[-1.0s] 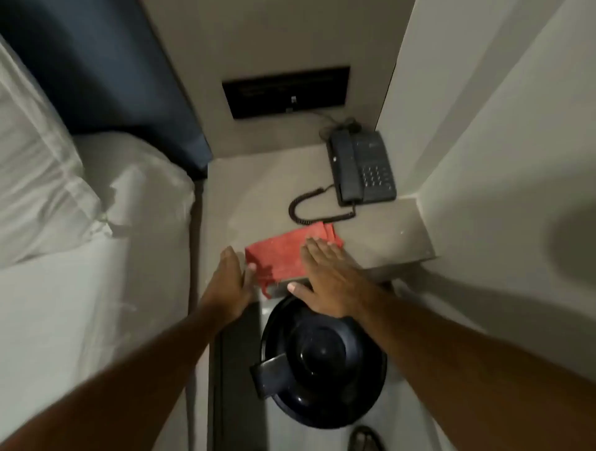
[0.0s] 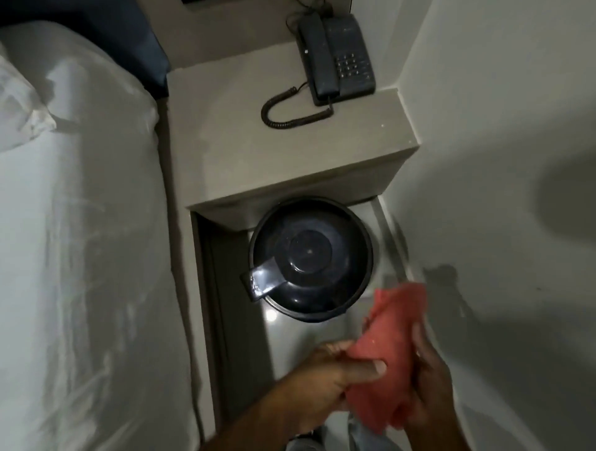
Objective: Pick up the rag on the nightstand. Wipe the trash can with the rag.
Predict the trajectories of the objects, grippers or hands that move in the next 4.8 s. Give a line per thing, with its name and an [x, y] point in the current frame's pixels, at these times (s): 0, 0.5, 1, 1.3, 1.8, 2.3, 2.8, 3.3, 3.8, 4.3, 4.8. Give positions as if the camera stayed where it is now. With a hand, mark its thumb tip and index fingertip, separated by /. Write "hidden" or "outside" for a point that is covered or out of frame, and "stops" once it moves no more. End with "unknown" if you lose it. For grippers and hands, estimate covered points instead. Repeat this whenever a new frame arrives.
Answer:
red rag: [388, 353] [368, 347] [374, 320] [368, 307] [323, 323] [340, 297] [311, 302] [331, 268] [361, 327] [355, 333] [375, 313]
black pedal trash can: [311, 259] [311, 269] [318, 298] [315, 303] [318, 293] [310, 299] [311, 287] [307, 306] [310, 313] [323, 294] [321, 298]
left hand: [387, 376]/[389, 358] [331, 326]/[330, 276] [317, 307]/[323, 262] [302, 289]/[306, 251] [308, 286]/[318, 259] [295, 286]/[306, 253] [286, 285]/[299, 262] [284, 298]/[294, 273] [292, 323]/[298, 291] [305, 336]/[322, 318] [369, 334]/[351, 284]
right hand: [405, 309]/[358, 301] [370, 349]/[361, 337] [371, 312]/[354, 319] [361, 291]/[351, 289] [307, 339]/[299, 329] [319, 312]/[335, 284] [290, 333]/[285, 313] [322, 274]/[325, 250] [343, 317]/[352, 296] [348, 356]/[334, 331] [368, 309]/[364, 300]

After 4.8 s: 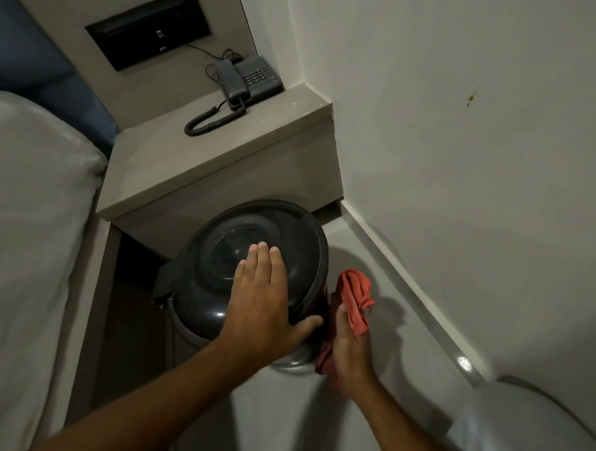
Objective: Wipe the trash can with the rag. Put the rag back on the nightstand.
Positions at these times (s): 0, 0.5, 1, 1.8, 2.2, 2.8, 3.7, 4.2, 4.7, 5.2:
red rag: [350, 307] [362, 315] [323, 285] [283, 365] [274, 298] [266, 331] [301, 329] [218, 233] [55, 47] [135, 88]
black pedal trash can: [253, 281] [227, 279] [261, 289] [250, 284] [248, 288] [258, 282] [247, 283] [265, 282] [274, 313] [274, 313]
left hand: [323, 310]/[277, 241] [242, 339]/[222, 267] [259, 244]/[238, 221] [252, 232]/[236, 219] [260, 227]/[242, 216] [263, 224]/[247, 213] [271, 288]/[241, 260] [245, 259]/[254, 249] outside/[39, 113] [93, 105]/[64, 97]
right hand: [338, 302]/[330, 291] [361, 297]/[351, 296] [311, 290]/[309, 286] [268, 388]/[252, 373] [235, 290]/[275, 257] [231, 351]/[233, 313] [301, 297]/[276, 298] unknown

